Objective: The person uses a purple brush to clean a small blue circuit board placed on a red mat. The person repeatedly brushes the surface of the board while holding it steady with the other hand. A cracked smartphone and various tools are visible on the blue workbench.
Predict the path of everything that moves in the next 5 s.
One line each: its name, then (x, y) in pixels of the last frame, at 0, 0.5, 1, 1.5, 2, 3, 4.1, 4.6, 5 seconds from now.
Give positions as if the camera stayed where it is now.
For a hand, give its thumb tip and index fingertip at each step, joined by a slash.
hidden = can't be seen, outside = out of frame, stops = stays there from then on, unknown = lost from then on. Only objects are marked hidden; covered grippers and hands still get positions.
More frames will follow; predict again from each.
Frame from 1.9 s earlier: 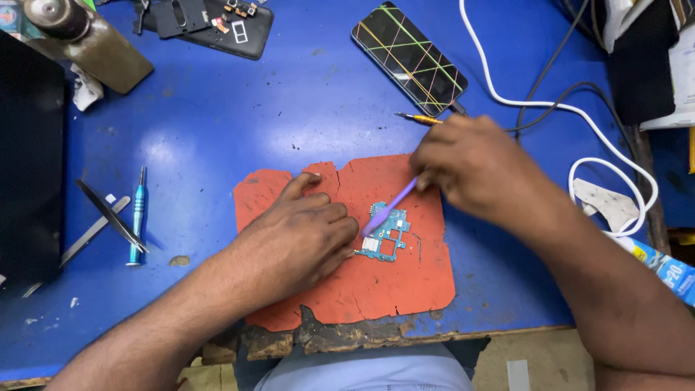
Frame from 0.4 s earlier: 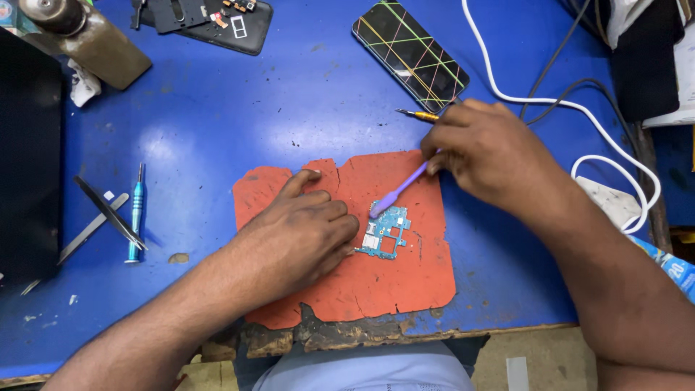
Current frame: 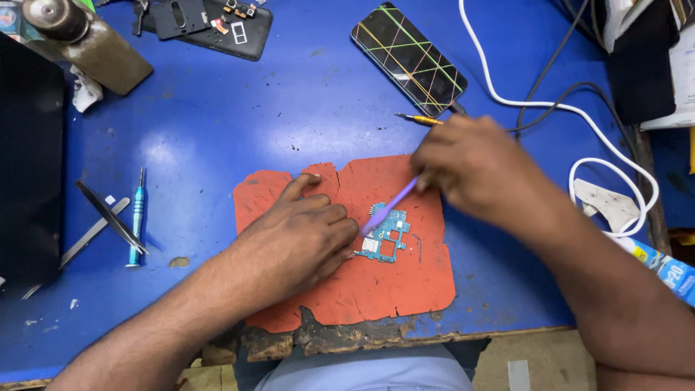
purple brush: (394, 203) (399, 201) (392, 205) (403, 195) (389, 207) (390, 212) (401, 196) (386, 216) (390, 213)

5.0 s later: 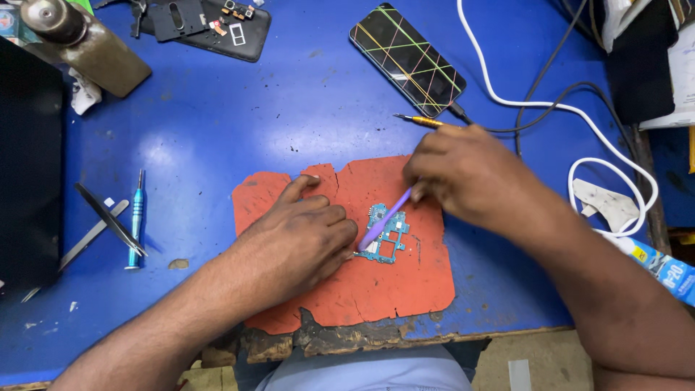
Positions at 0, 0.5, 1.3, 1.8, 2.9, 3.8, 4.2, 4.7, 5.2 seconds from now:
purple brush: (389, 215) (397, 197) (395, 206) (400, 196) (388, 219) (397, 214) (390, 209) (398, 195) (396, 202)

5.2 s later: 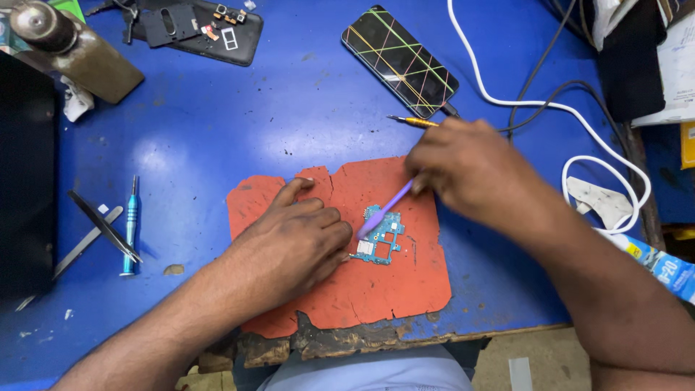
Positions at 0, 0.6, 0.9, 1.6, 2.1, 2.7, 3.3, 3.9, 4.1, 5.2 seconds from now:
purple brush: (391, 203) (382, 210) (381, 211) (386, 205) (390, 200) (394, 190) (398, 192) (400, 190) (379, 214) (392, 202)
right hand: (418, 182)/(409, 172) (422, 182)/(412, 175) (422, 176)/(414, 172) (421, 183)/(414, 174) (414, 181)/(413, 172) (423, 166)/(414, 162) (423, 172)/(419, 165) (419, 176)/(414, 166) (418, 180)/(413, 177) (415, 186)/(414, 174)

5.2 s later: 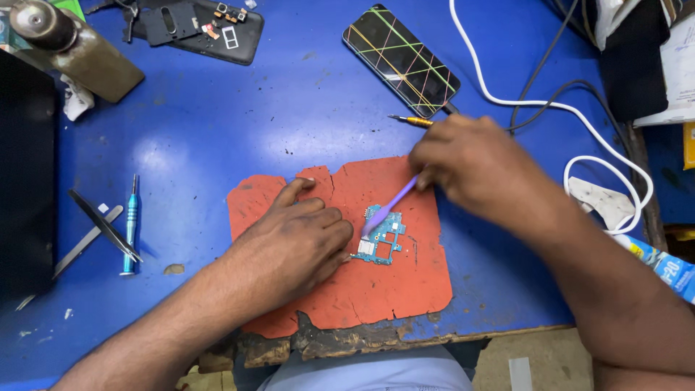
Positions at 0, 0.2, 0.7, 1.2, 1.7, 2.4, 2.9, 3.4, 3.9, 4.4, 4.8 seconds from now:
purple brush: (393, 202) (382, 213) (398, 186) (388, 200) (384, 205) (382, 211) (400, 200) (390, 218) (401, 203) (399, 194) (396, 191)
right hand: (415, 185)/(415, 173) (422, 181)/(415, 177) (422, 165)/(420, 158) (417, 179)/(414, 169) (424, 174)/(416, 170) (423, 178)/(417, 177) (424, 175)/(419, 167) (425, 186)/(415, 181) (425, 176)/(416, 169) (427, 173)/(421, 163) (423, 170)/(417, 162)

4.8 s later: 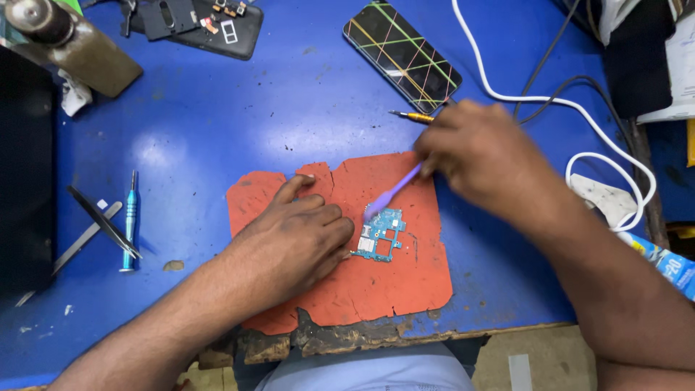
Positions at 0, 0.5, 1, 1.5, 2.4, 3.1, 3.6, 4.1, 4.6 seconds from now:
purple brush: (396, 188) (390, 196) (383, 205) (399, 184) (398, 184) (387, 204) (405, 194) (384, 210) (393, 194)
left hand: (344, 255)/(333, 243) (343, 253)/(333, 243) (346, 257)/(337, 242) (322, 253)/(332, 243) (326, 253)/(332, 244) stops

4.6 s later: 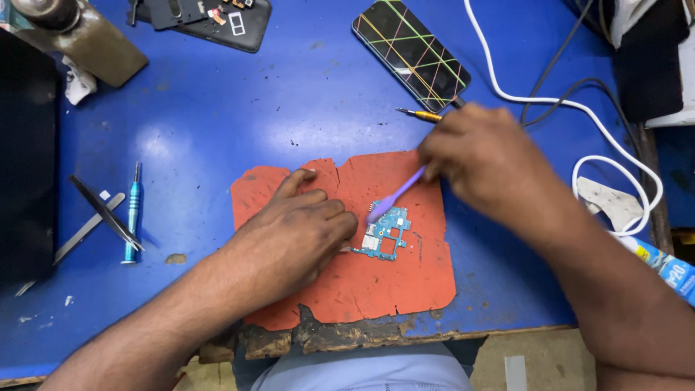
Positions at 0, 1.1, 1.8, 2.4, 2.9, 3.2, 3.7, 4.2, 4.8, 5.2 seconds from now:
purple brush: (399, 192) (415, 197) (412, 190) (402, 187) (384, 211) (384, 215) (403, 201) (399, 208) (384, 212) (370, 238)
right hand: (428, 167)/(424, 159) (441, 173)/(429, 162) (441, 165)/(431, 160) (431, 165)/(424, 157) (432, 178)/(423, 174) (429, 178)/(417, 175) (425, 180)/(421, 173) (444, 173)/(429, 175) (414, 187)/(408, 186) (416, 207)/(399, 199)

